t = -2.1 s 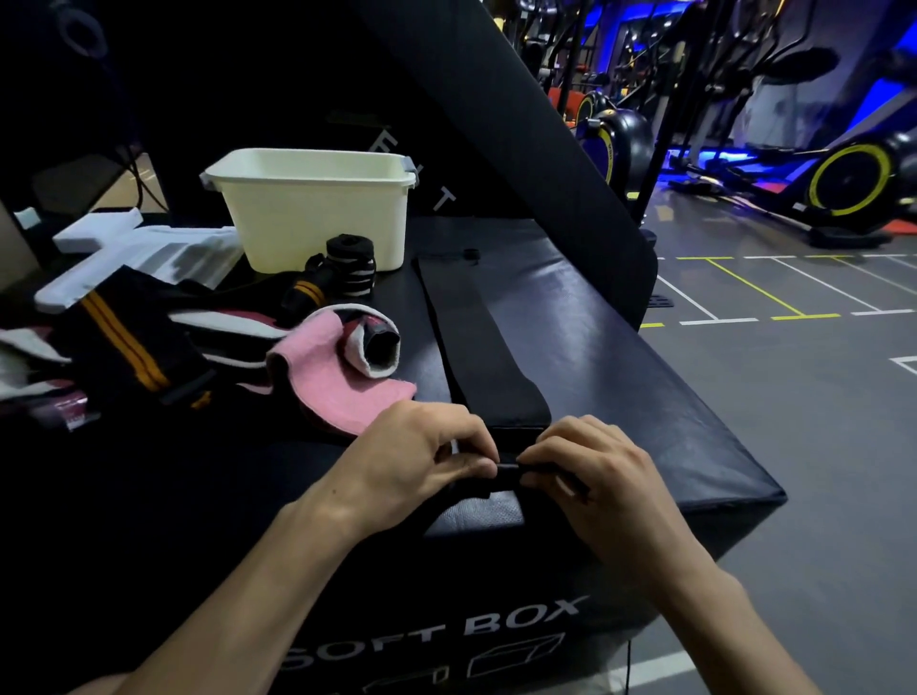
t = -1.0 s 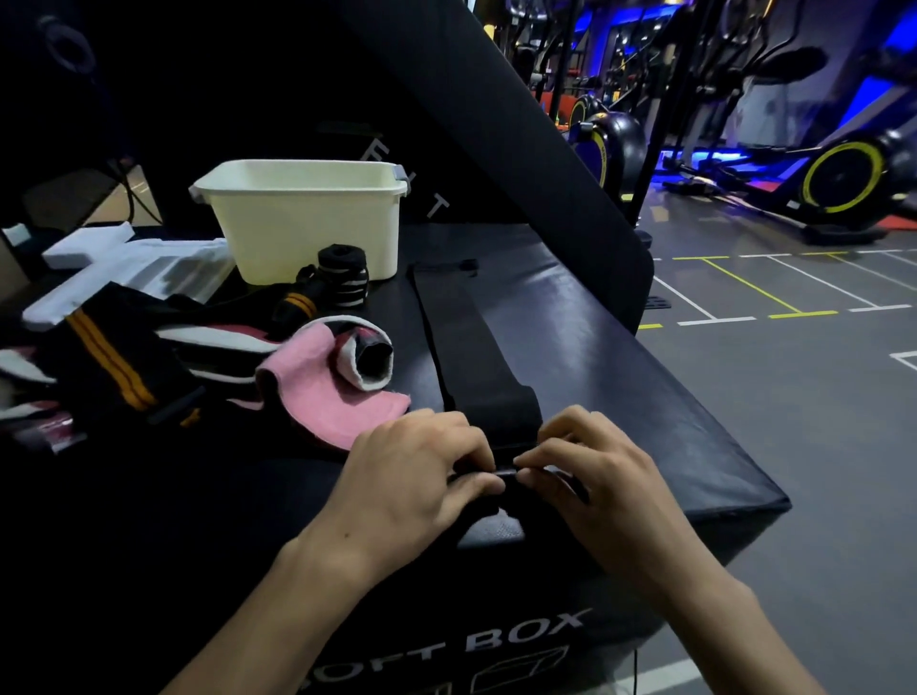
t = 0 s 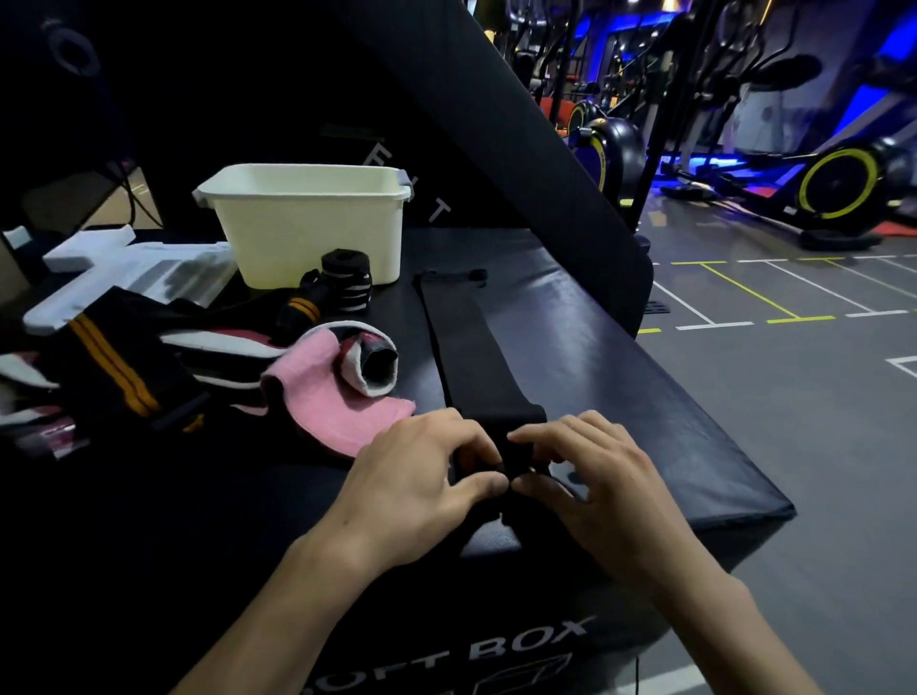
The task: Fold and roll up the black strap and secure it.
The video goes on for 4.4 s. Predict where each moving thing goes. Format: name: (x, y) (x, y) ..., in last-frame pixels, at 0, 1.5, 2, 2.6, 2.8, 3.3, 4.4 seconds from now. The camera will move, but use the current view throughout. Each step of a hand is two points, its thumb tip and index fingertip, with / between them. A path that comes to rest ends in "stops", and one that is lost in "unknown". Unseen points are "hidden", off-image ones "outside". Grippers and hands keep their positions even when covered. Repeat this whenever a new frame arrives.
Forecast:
black strap: (481, 387) (487, 407) (483, 406) (476, 418) (478, 419) (477, 410) (479, 403)
left hand: (509, 472)/(498, 454) (477, 343)/(465, 334) (490, 342)/(485, 336) (507, 371)/(495, 337) stops
right hand: (515, 478)/(511, 444) (519, 490)/(513, 483) (508, 471)/(502, 479) (497, 451)/(495, 448) (494, 463)/(496, 465) (492, 479)/(488, 444) (488, 433)/(489, 432)

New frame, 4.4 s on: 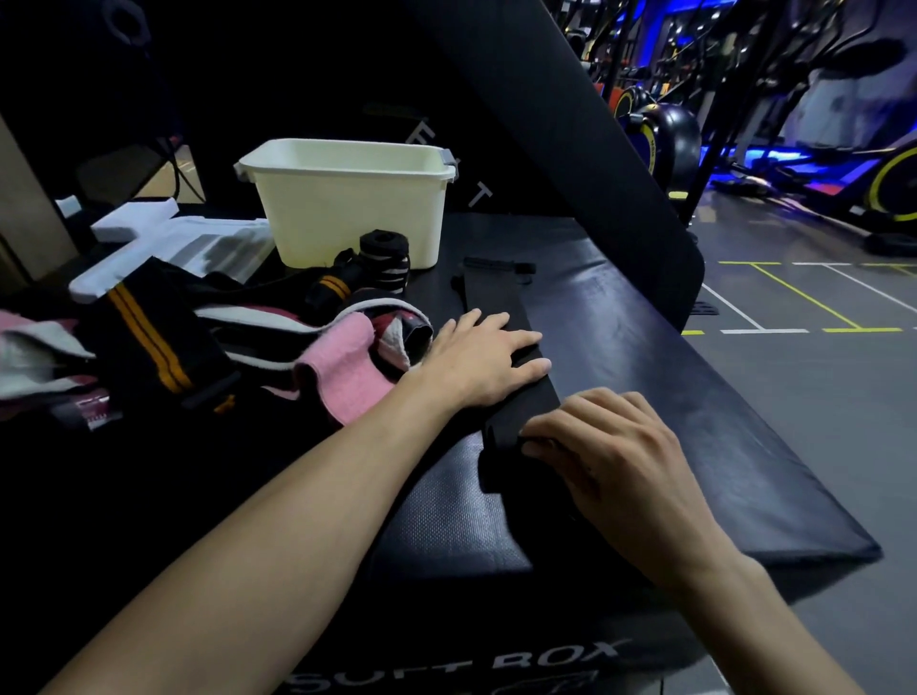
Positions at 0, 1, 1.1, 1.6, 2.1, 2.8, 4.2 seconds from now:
black strap: (519, 401) (512, 404) (509, 401) (509, 398) (503, 397) (509, 389) (511, 419)
left hand: (549, 361)/(539, 330) (559, 377)/(554, 367) (552, 366)/(556, 358) (543, 355)/(549, 338) (544, 355)/(549, 338) (541, 351)/(547, 337) (557, 389)/(553, 366)
right hand: (531, 437)/(532, 436) (524, 460)/(516, 430) (527, 457)/(517, 430) (524, 424)/(506, 419) (521, 404)/(523, 409) (525, 443)/(515, 398) (517, 492)/(501, 446)

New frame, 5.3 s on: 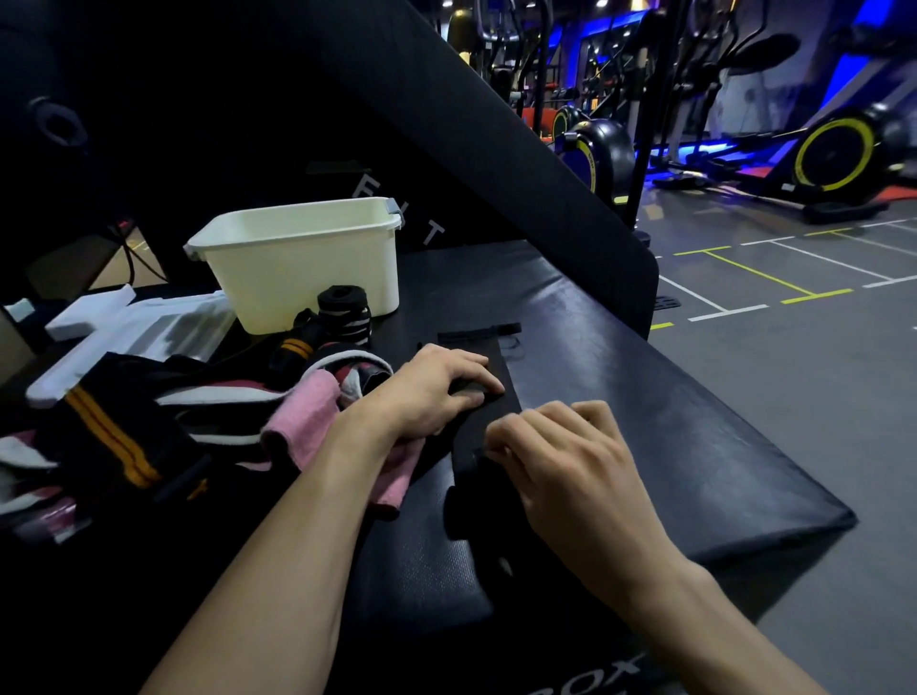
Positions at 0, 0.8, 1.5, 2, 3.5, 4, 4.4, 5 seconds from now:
black strap: (483, 426) (478, 432) (471, 430) (468, 429) (486, 404) (483, 403) (476, 400) (495, 388)
left hand: (478, 397)/(501, 387) (489, 411)/(505, 395) (477, 404)/(503, 392) (475, 405)/(490, 388) (466, 405)/(461, 404) (467, 398)/(462, 403) (461, 399)/(461, 402) (464, 390)/(477, 394)
right hand: (502, 439)/(503, 450) (478, 508)/(486, 444) (470, 432)/(486, 466) (478, 429)/(480, 429) (492, 414)/(486, 398) (497, 394)/(497, 392) (491, 401)/(499, 405) (497, 412)/(503, 344)

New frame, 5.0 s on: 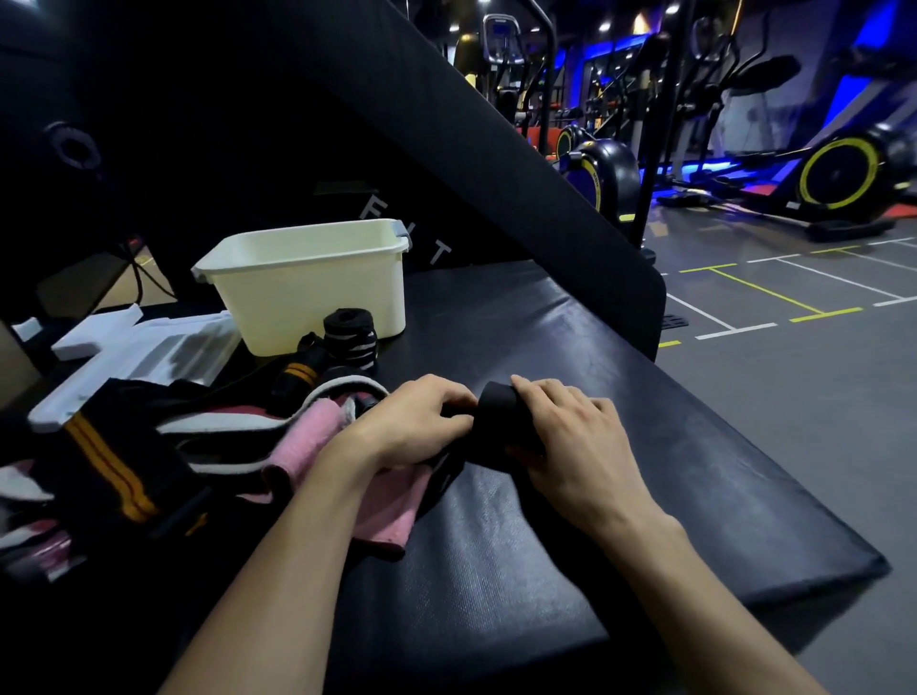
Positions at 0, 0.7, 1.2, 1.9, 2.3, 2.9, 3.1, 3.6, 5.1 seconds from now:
black strap: (504, 417) (586, 407) (592, 409) (599, 427) (609, 421) (605, 426) (602, 431) (616, 425) (566, 407)
left hand: (472, 419)/(485, 423) (553, 400)/(544, 378) (557, 409)/(537, 395) (572, 430)/(559, 388) (562, 418)/(549, 381) (531, 355)/(551, 348) (534, 375)/(557, 366) (519, 368)/(536, 333) (522, 361)/(524, 358)
right hand: (506, 443)/(512, 372) (595, 403)/(594, 387) (612, 396)/(570, 399) (621, 403)/(550, 410) (593, 444)/(612, 399) (589, 469)/(615, 398) (587, 479)/(610, 406) (594, 455)/(626, 405) (542, 435)/(562, 393)

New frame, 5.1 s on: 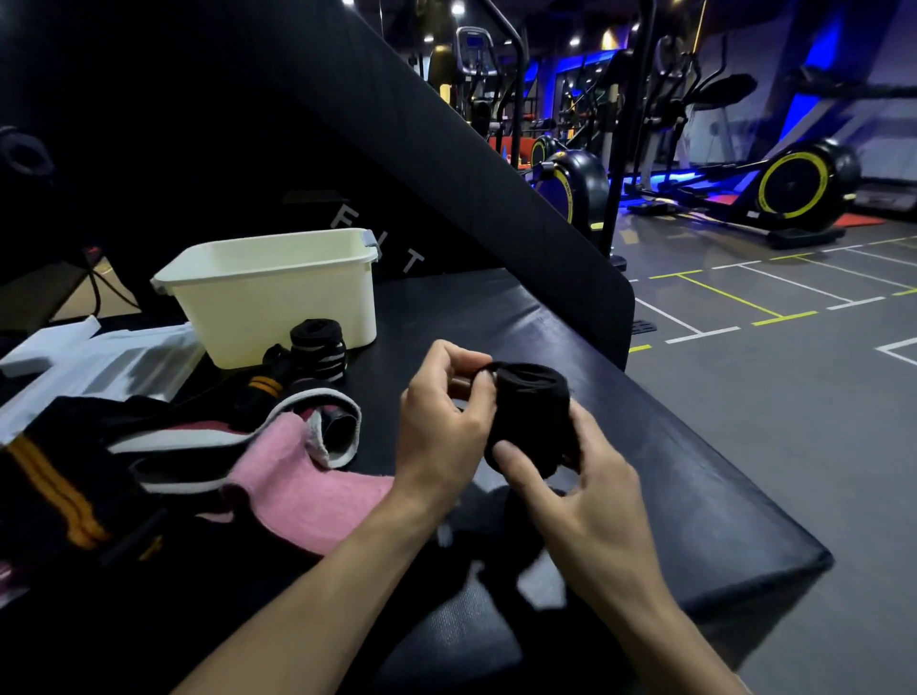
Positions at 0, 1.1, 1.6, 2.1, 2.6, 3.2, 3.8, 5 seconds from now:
black strap: (529, 416) (547, 424) (552, 445) (558, 447) (565, 427) (525, 409) (528, 388) (538, 428)
left hand: (486, 371)/(488, 368) (506, 392)/(514, 413) (529, 434)/(525, 458) (524, 408)/(528, 426) (506, 381)/(517, 383) (512, 443)/(511, 369) (527, 396)/(491, 374) (515, 396)/(558, 398)
right hand: (505, 445)/(525, 402) (552, 459)/(549, 392) (543, 476)/(533, 415) (570, 468)/(546, 414) (571, 422)/(569, 411) (618, 403)/(613, 409) (587, 396)/(581, 418) (611, 411)/(572, 407)

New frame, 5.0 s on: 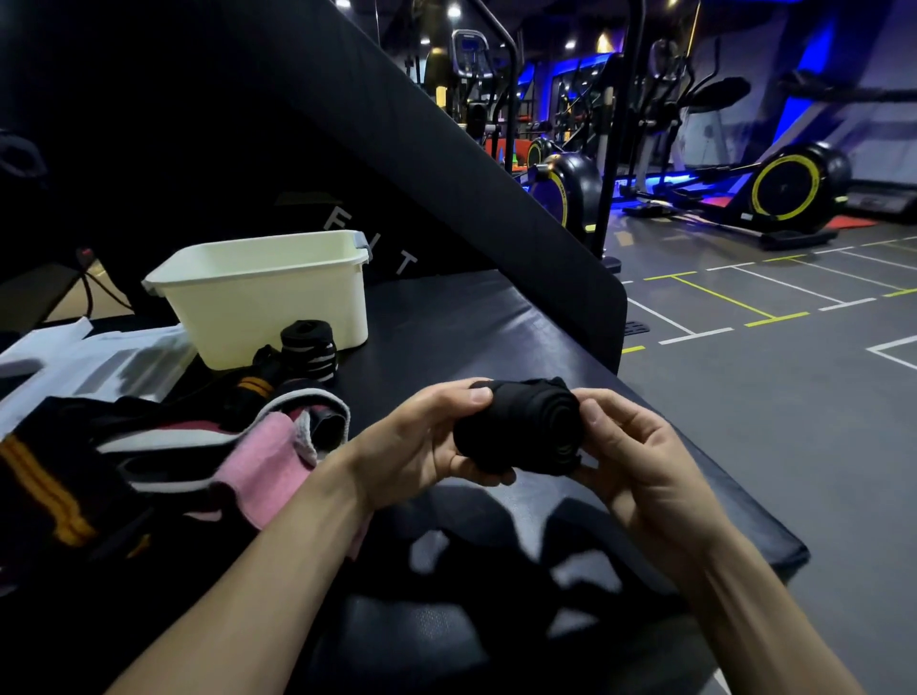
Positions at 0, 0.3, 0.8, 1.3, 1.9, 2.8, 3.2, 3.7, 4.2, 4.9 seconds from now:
black strap: (519, 426) (521, 430) (517, 426) (526, 423) (507, 396) (497, 396) (497, 392) (494, 387) (493, 381) (391, 426)
left hand: (496, 394)/(539, 397) (506, 399)/(542, 399) (500, 393)/(538, 393) (509, 395)/(531, 399) (495, 382)/(477, 382) (499, 379)/(465, 384) (504, 383)/(460, 384) (504, 381)/(458, 378) (507, 374)/(458, 371) (374, 395)/(365, 420)
right hand: (587, 408)/(553, 405) (585, 418)/(545, 412) (573, 442)/(544, 431) (530, 454)/(517, 449) (530, 414)/(547, 405) (521, 417)/(538, 399) (521, 413)/(531, 381) (518, 411)/(535, 387) (517, 409)/(533, 394) (414, 447)/(414, 443)

